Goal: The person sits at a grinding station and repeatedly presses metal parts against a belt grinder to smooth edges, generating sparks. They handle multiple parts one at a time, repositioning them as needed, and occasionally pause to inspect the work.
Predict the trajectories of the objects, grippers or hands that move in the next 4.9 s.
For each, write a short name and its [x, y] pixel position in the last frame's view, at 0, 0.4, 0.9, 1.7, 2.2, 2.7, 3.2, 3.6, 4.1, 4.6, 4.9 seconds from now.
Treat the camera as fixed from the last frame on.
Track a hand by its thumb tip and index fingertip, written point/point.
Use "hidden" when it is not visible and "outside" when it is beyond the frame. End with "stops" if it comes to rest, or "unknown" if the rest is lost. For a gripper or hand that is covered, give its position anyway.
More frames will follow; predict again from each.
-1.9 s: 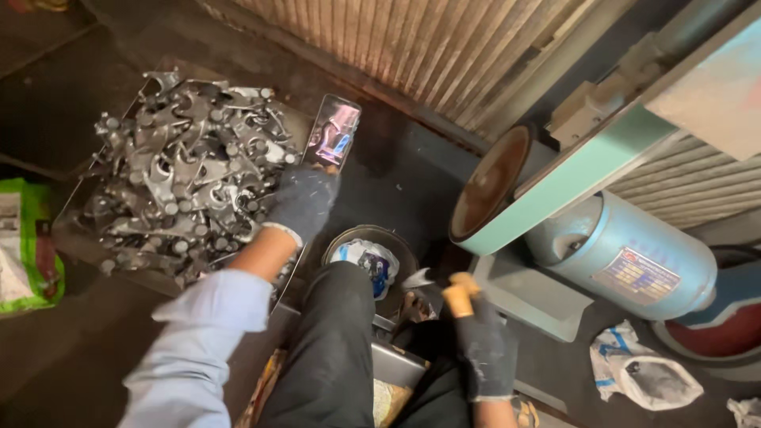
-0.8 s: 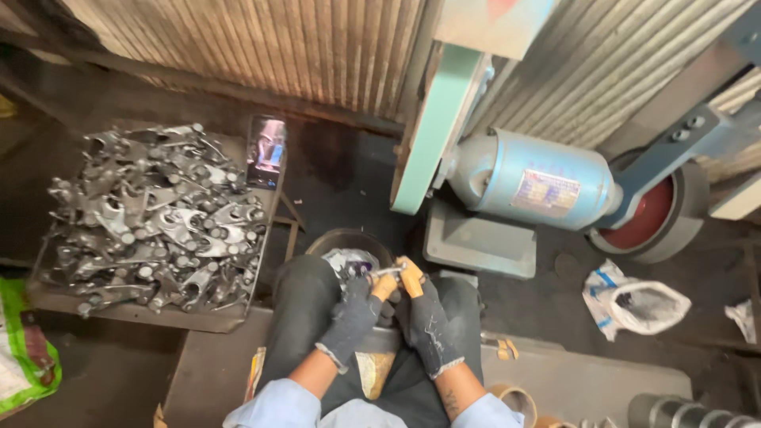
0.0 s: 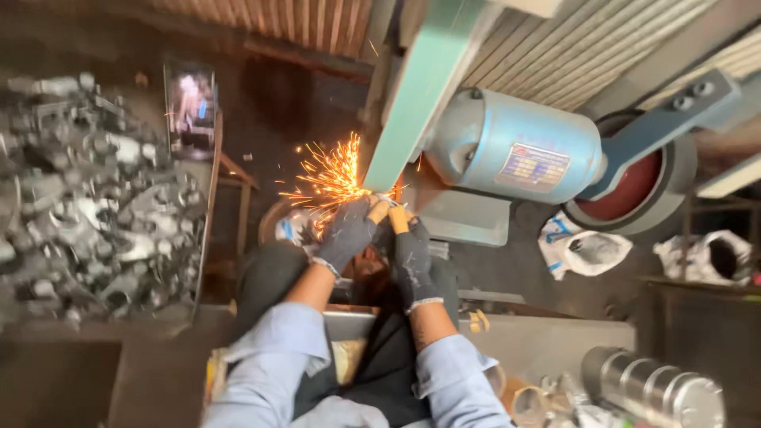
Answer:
forked metal part: [383, 200] [386, 196] [376, 240] [369, 253] [363, 251] [362, 250] [363, 251] [361, 250] [362, 252] [369, 244] [362, 202]
left hand: [384, 196]/[381, 194] [385, 192]/[386, 189] [378, 259]/[368, 250] [370, 273]/[366, 260] [367, 263]/[363, 249] [364, 264]/[358, 256] [366, 265]/[359, 256] [365, 266]/[359, 257] [364, 267]/[358, 258] [367, 254]/[372, 248] [359, 217]/[363, 203]
right hand: [392, 201]/[383, 198] [395, 197]/[389, 195] [377, 231]/[395, 213] [377, 248]/[377, 243] [363, 244]/[373, 235] [362, 243]/[378, 231] [360, 246]/[370, 238] [360, 245]/[372, 236] [361, 244]/[368, 238] [376, 251]/[367, 236] [362, 212]/[359, 207]

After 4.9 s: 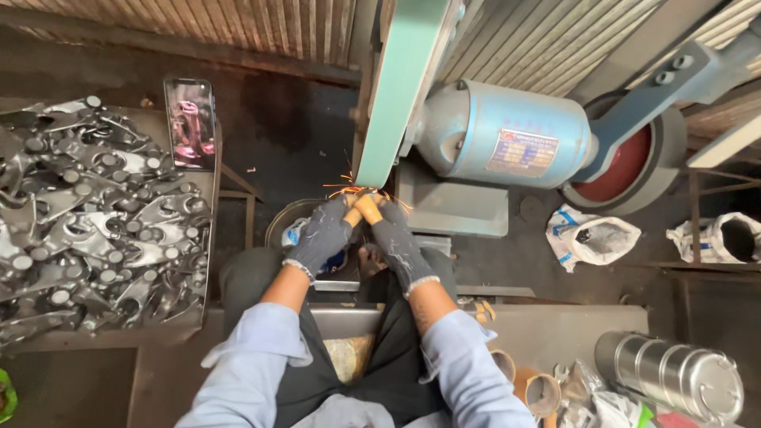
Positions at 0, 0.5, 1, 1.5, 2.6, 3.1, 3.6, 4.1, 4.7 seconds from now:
forked metal part: [360, 196] [366, 197] [374, 203] [357, 193] [385, 199] [371, 212] [367, 196] [388, 199] [373, 230]
left hand: [357, 211]/[361, 196] [359, 216]/[353, 205] [368, 214]/[381, 207] [354, 191]/[363, 191] [385, 206]/[380, 206] [368, 222]/[370, 227] [361, 196]/[358, 187] [387, 197]/[386, 194] [377, 266]/[383, 242]
right hand: [362, 205]/[359, 202] [369, 193]/[357, 194] [373, 210]/[372, 202] [361, 197]/[355, 197] [395, 214]/[389, 205] [386, 230]/[378, 218] [372, 199]/[364, 198] [398, 204]/[393, 202] [383, 268]/[369, 234]

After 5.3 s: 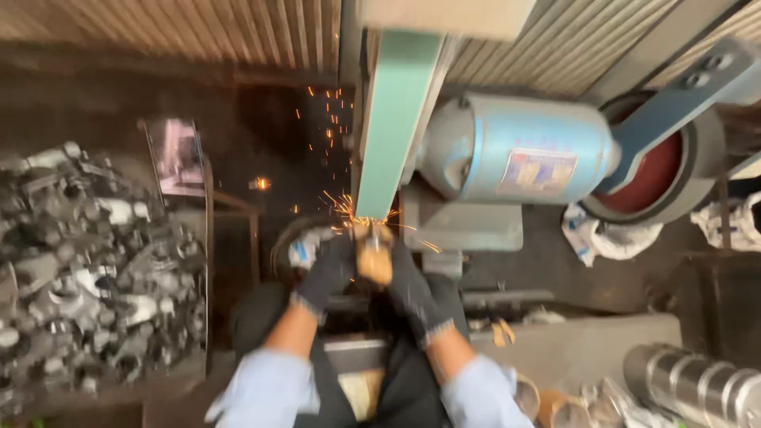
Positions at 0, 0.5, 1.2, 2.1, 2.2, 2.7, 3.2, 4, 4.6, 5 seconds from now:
forked metal part: [373, 235] [381, 262] [375, 227] [384, 264] [384, 243] [392, 222] [397, 208] hidden hidden hidden
forked metal part: hidden hidden hidden hidden hidden hidden hidden [163, 221] [368, 297] [365, 222]
left hand: [368, 243]/[377, 221] [385, 292]/[373, 249] [382, 224]/[386, 235] [399, 297]/[402, 252] [385, 267]/[380, 233] [395, 234]/[390, 230] [401, 214]/[403, 218] [188, 230]/[191, 222] [368, 326]/[360, 291] [366, 235]/[357, 228]
right hand: [364, 251]/[362, 230] [370, 281]/[363, 256] [358, 232]/[351, 229] [397, 261]/[379, 262] [390, 245]/[378, 245] [400, 228]/[393, 223] [409, 192]/[398, 193] [333, 334]/[336, 301] [380, 280]/[366, 286] [374, 219]/[353, 221]

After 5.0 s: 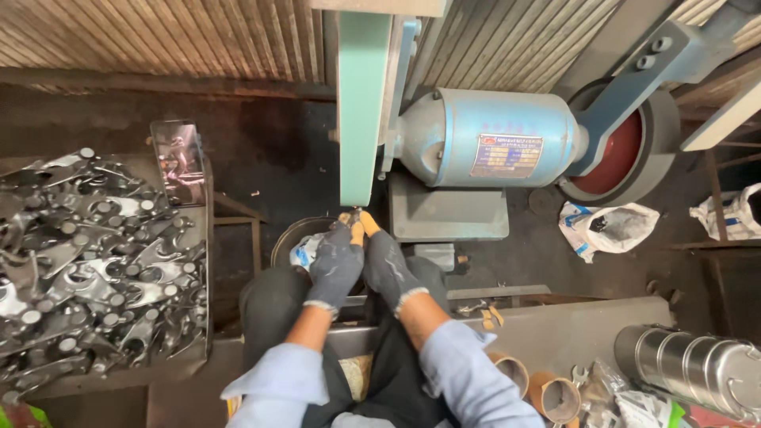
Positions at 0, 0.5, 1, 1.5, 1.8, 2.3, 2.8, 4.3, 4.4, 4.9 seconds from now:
forked metal part: [356, 215] [359, 211] [372, 212] [378, 211] [367, 207] [380, 246] [355, 214] [358, 210] [363, 209] [378, 209]
left hand: [356, 227]/[348, 222] [356, 213]/[366, 216] [369, 210]/[371, 210] [380, 215]/[377, 210] [363, 206]/[360, 202] [368, 268]/[361, 251] [353, 226]/[351, 217] [354, 204]/[358, 200] [358, 212]/[361, 204] [374, 207]/[376, 205]
right hand: [364, 212]/[344, 215] [369, 215]/[361, 212] [376, 211]/[369, 213] [391, 212]/[382, 217] [374, 207]/[365, 211] [375, 245]/[385, 222] [350, 215]/[349, 210] [363, 213]/[358, 218] [368, 212]/[364, 218] [386, 213]/[378, 214]

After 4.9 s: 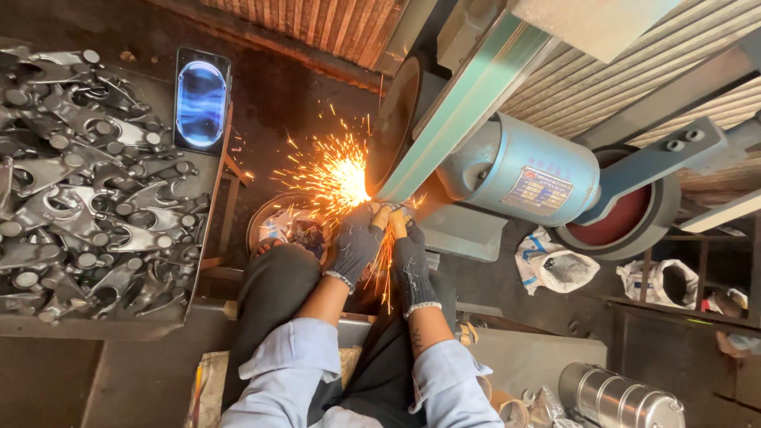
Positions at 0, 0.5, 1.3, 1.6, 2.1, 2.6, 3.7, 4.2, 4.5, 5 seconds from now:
forked metal part: [390, 207] [391, 210] [377, 220] [374, 228] [381, 244] [378, 221] [373, 209] [397, 214] [398, 207] hidden
left hand: [391, 204]/[390, 202] [394, 219]/[389, 212] [381, 211]/[389, 216] [380, 220]/[386, 214] [381, 273]/[371, 226] [388, 235]/[395, 224] [369, 223]/[365, 212] [400, 230]/[390, 220] [406, 221]/[394, 215] [236, 227]/[220, 207]
right hand: [396, 212]/[386, 211] [401, 228]/[394, 220] [359, 234]/[359, 211] [372, 229]/[359, 223] [375, 256]/[368, 242] [359, 228]/[360, 212] [372, 220]/[365, 216] [413, 209]/[406, 205] [411, 202]/[403, 194] [314, 272]/[317, 245]

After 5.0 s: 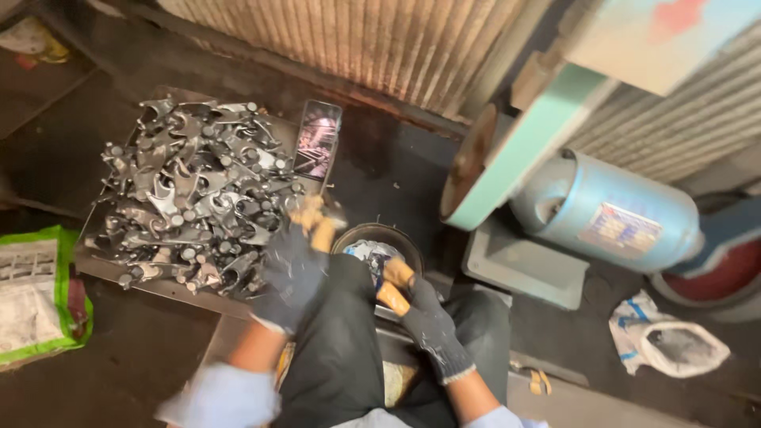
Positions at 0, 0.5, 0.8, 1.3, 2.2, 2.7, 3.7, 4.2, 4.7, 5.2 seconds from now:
forked metal part: [319, 216] [435, 283] [441, 234] [446, 236] [468, 242] [467, 236] [449, 239] [452, 244] [445, 235] [455, 235]
left hand: [331, 239]/[321, 222] [413, 294]/[413, 277] [448, 241]/[442, 230] [448, 230]/[448, 231] [472, 240]/[466, 242] [468, 236]/[467, 236] [452, 240]/[452, 233] [462, 254]/[461, 239] [445, 231]/[450, 228] [448, 235]/[449, 225]
right hand: [389, 288]/[393, 266] [453, 288]/[439, 282] [450, 228]/[431, 227] [451, 237]/[443, 236] [476, 248]/[470, 254] [477, 243]/[472, 243] [449, 242]/[451, 244] [458, 251]/[445, 242] [449, 239]/[442, 239] [459, 238]/[452, 244]

